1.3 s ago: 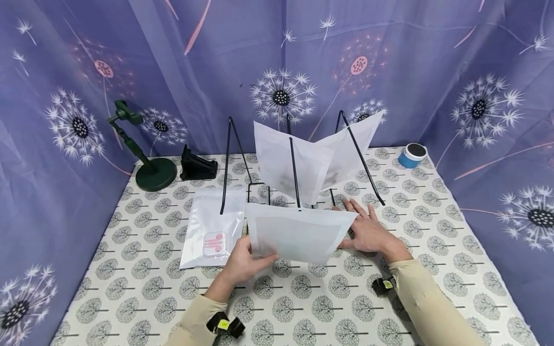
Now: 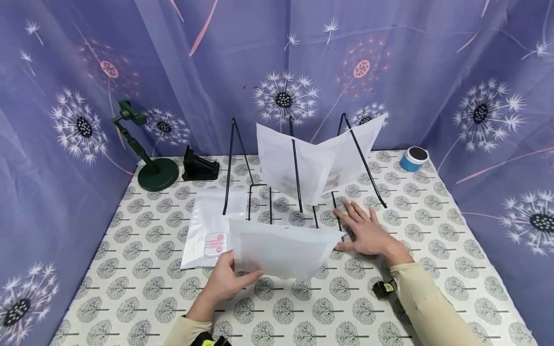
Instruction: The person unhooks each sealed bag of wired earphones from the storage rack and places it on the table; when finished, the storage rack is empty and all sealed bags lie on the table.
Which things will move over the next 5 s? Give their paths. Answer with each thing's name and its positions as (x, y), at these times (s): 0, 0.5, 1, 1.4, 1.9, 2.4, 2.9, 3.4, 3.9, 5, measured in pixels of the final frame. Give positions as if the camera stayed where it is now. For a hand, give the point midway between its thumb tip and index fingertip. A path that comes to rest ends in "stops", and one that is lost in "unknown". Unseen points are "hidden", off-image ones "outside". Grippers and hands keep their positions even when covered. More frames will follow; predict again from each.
sealed white bag of mint green earphones: (282, 249) (263, 261) (263, 254) (243, 255) (220, 254) (197, 248) (178, 242) (158, 235) (146, 229) (142, 224)
left hand: (264, 262) (249, 268) (233, 269) (215, 273) (196, 275) (177, 270) (163, 268) (144, 266) (131, 261) (125, 251)

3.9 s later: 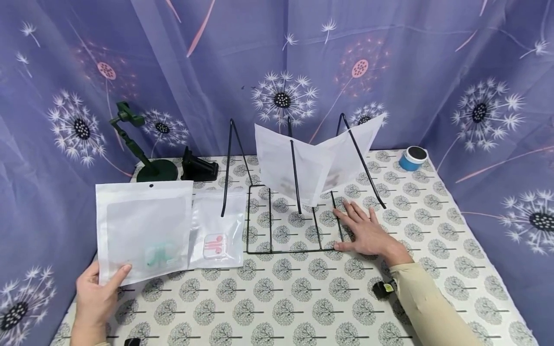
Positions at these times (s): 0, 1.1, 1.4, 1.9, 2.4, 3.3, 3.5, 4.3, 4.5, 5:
left hand: (130, 263) (123, 253) (124, 252) (126, 254) (127, 255) (125, 256) (126, 254) (123, 254) (122, 254) (120, 250)

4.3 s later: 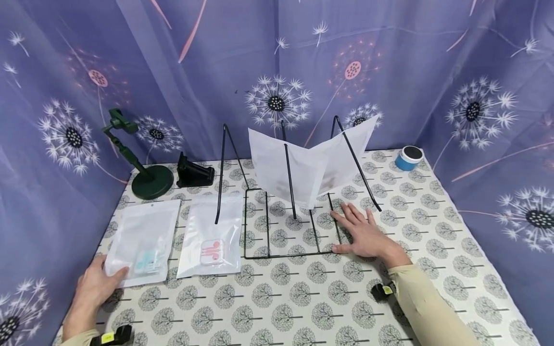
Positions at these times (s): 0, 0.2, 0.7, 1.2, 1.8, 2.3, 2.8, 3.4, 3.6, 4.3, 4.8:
left hand: (118, 262) (118, 262) (116, 258) (129, 248) (161, 236) (184, 231) (202, 229) (221, 226) (225, 226) (246, 233) (251, 236)

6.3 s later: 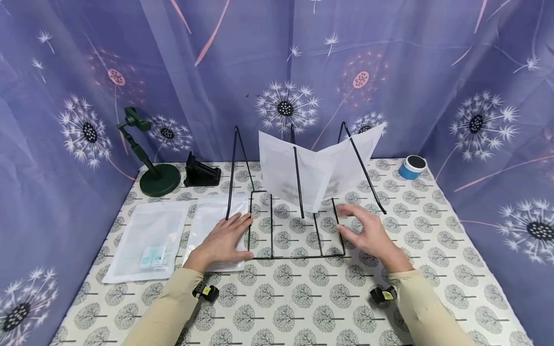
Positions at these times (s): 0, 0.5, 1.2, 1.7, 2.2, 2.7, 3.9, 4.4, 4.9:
sealed white bag of gray earphones: (295, 173) (295, 173) (295, 173) (295, 173) (296, 173) (294, 176) (296, 185) (297, 189) (298, 192)
right hand: (340, 218) (334, 211) (325, 199) (318, 194) (316, 191) (317, 188) (323, 194) (324, 198) (326, 201)

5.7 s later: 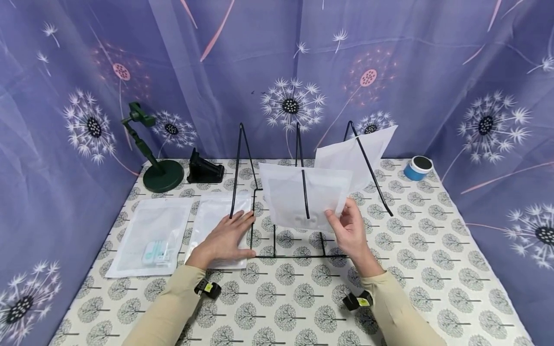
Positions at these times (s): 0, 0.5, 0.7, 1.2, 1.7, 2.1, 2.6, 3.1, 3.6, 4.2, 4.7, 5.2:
sealed white bag of gray earphones: (304, 198) (305, 201) (305, 204) (305, 209) (306, 214) (307, 218) (308, 222) (308, 226) (307, 231) (309, 235) (309, 239) (309, 242)
right hand: (334, 207) (334, 211) (336, 212) (337, 216) (338, 220) (338, 224) (339, 228) (341, 233) (341, 236) (343, 240) (344, 243) (345, 246)

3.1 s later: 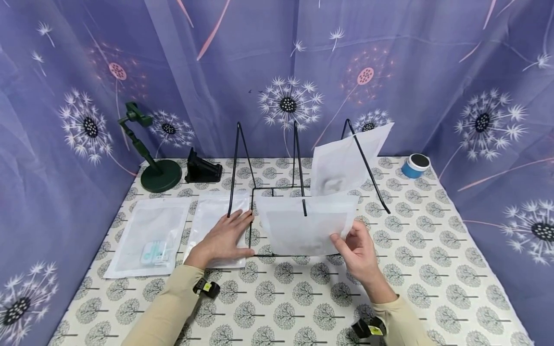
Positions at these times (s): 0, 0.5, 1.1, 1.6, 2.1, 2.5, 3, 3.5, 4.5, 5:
sealed white bag of gray earphones: (306, 225) (305, 229) (307, 234) (307, 238) (308, 240) (310, 244) (326, 243) (357, 236) (403, 224) (428, 218)
right hand: (339, 231) (339, 234) (341, 238) (342, 241) (343, 244) (346, 246) (362, 246) (393, 242) unknown

